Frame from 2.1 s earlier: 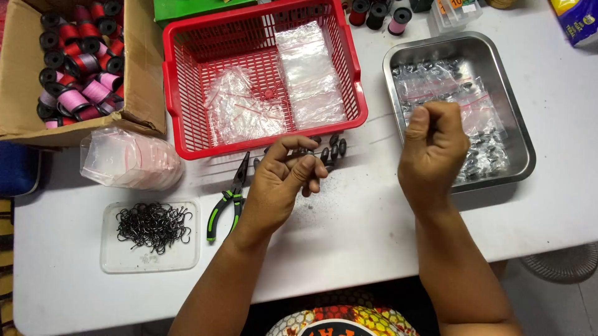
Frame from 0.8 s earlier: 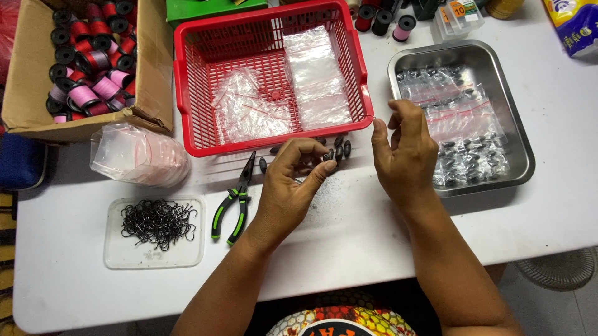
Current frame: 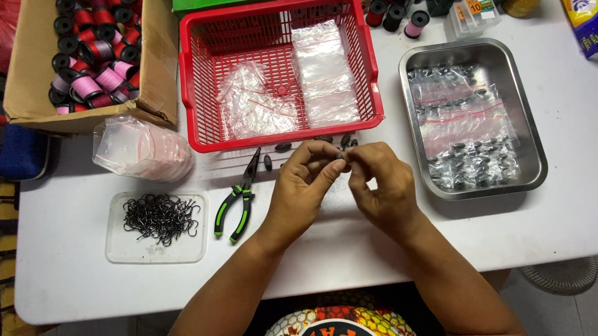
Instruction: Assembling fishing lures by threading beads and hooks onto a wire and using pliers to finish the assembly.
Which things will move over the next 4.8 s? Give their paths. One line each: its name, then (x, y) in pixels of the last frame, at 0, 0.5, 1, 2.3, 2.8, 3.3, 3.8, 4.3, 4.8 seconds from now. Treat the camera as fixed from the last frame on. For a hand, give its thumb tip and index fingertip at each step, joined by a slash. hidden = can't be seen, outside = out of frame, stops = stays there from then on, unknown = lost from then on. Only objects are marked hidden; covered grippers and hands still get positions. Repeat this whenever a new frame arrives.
black and green needle-nose pliers: (241, 192) (241, 192) (243, 193) (313, 188) (320, 192) (300, 206) (302, 202) (310, 207) (315, 211)
dark oval lead sinker: (343, 157) (345, 164) (353, 163) (355, 171) (361, 178) (360, 142) (359, 141) (360, 147) (344, 165)
left hand: (342, 160)/(340, 151) (345, 164)/(348, 158) (265, 216)/(242, 211) (284, 203)/(308, 205) (330, 171)/(330, 173) (332, 176)/(330, 194) (332, 175)/(331, 195) (343, 184)/(341, 201) (345, 189)/(344, 208)
right hand: (354, 160)/(347, 152) (343, 171)/(348, 162) (356, 170)/(360, 159) (362, 169)/(346, 171) (369, 182)/(365, 173) (367, 143)/(359, 130) (362, 145)/(353, 132) (356, 153)/(354, 140) (347, 165)/(340, 158)

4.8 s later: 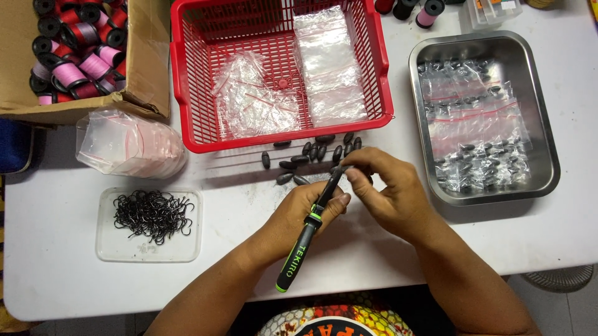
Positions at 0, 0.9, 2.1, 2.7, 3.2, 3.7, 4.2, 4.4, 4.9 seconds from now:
dark oval lead sinker: (346, 168) (348, 167) (351, 172) (356, 160) (362, 158) (364, 158) (364, 158) (362, 158) (358, 159)
right hand: (349, 168)/(342, 161) (347, 166)/(340, 160) (346, 174)/(347, 165) (361, 162)/(351, 154) (366, 153)/(356, 148) (369, 157)/(357, 152) (369, 157)/(361, 151) (367, 159)/(358, 143) (363, 160)/(356, 150)

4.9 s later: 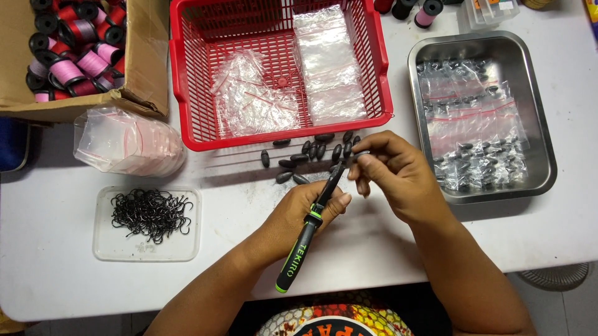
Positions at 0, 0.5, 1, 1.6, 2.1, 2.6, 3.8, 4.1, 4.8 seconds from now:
dark oval lead sinker: (358, 157) (343, 183) (347, 175) (351, 165) (350, 169) (349, 174) hidden hidden hidden
right hand: (362, 158)/(356, 148) (342, 182)/(334, 173) (352, 166)/(348, 156) (357, 168)/(349, 158) (350, 172)/(344, 158) (352, 175)/(343, 167) (344, 182)/(336, 175) (351, 168)/(347, 162) (346, 184)/(336, 178)

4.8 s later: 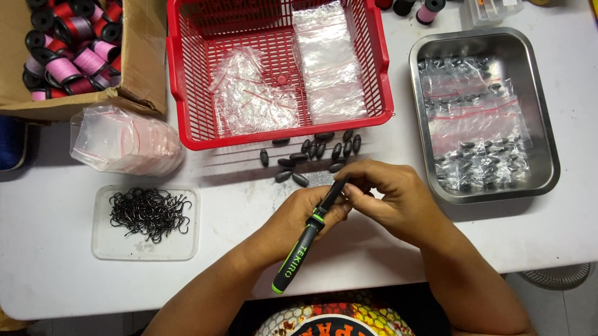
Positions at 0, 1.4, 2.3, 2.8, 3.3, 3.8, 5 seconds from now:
black and green needle-nose pliers: (316, 220) (318, 222) (318, 220) (317, 220) (317, 221) (290, 205) (314, 215)
dark oval lead sinker: hidden hidden hidden hidden hidden (339, 180) (345, 166)
left hand: (352, 203)/(346, 219) (351, 204)/(347, 221) (350, 206)/(342, 222) (349, 207)/(341, 222) (348, 204)/(345, 218) (327, 172)/(330, 183) (357, 217)/(342, 212)
right hand: (346, 183)/(335, 177) (352, 165)/(345, 159) (344, 187)/(336, 180) (342, 188)/(335, 187) (358, 159)/(350, 153) (343, 182)/(339, 170) (348, 174)/(343, 156)

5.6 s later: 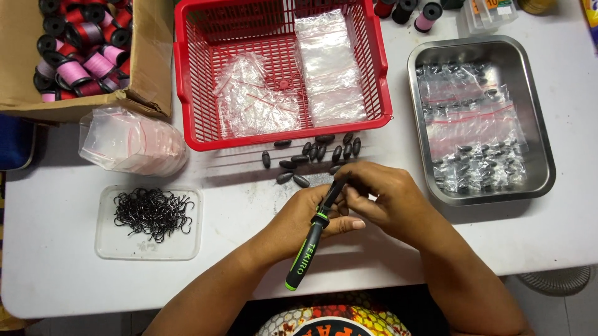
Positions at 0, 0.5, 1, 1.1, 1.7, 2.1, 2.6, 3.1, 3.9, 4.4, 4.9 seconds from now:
black and green needle-nose pliers: (320, 218) (294, 202) (296, 204) (295, 205) (313, 214) (313, 216) (313, 217) (315, 217) (301, 210) (296, 209) (316, 219)
dark oval lead sinker: (348, 168) (350, 168) (338, 177) (338, 177) (341, 173) hidden hidden hidden (334, 178) (333, 177) (341, 177)
left hand: (369, 222)/(353, 215) (330, 174)/(328, 187) (358, 182)/(344, 185) (354, 181)/(342, 187) (359, 213)/(344, 213) (359, 216)/(354, 211) (360, 219)/(347, 219) (358, 220)/(347, 218) (346, 187)/(336, 192) (351, 183)/(341, 191) (358, 214)/(345, 216)
right hand: (342, 183)/(333, 171) (357, 165)/(345, 158) (342, 176)/(329, 174) (342, 176)/(330, 173) (341, 173)/(334, 161) (337, 181)/(332, 173) (346, 167)/(343, 158) (336, 189)/(330, 178) (337, 171)/(330, 176) (339, 176)/(333, 179) (342, 180)/(335, 169)

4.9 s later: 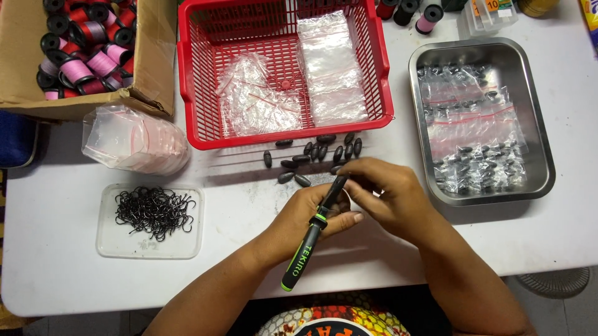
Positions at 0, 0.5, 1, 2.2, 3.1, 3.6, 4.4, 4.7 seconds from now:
black and green needle-nose pliers: (319, 219) (320, 219) (319, 217) (321, 218) (321, 219) (319, 219) (305, 209) (299, 208)
left hand: (360, 215)/(348, 216) (365, 212)/(352, 215) (365, 218)/(352, 217) (365, 218)/(352, 217) (365, 221)/(352, 218) (365, 220)/(354, 217) (346, 190)/(340, 196) (352, 180)/(345, 194)
right hand: (344, 181)/(338, 169) (341, 188)/(334, 177) (347, 180)/(340, 174) (345, 189)/(335, 182) (345, 186)/(336, 177) (344, 189)/(337, 180) (359, 175)/(355, 163) (346, 191)/(342, 180)

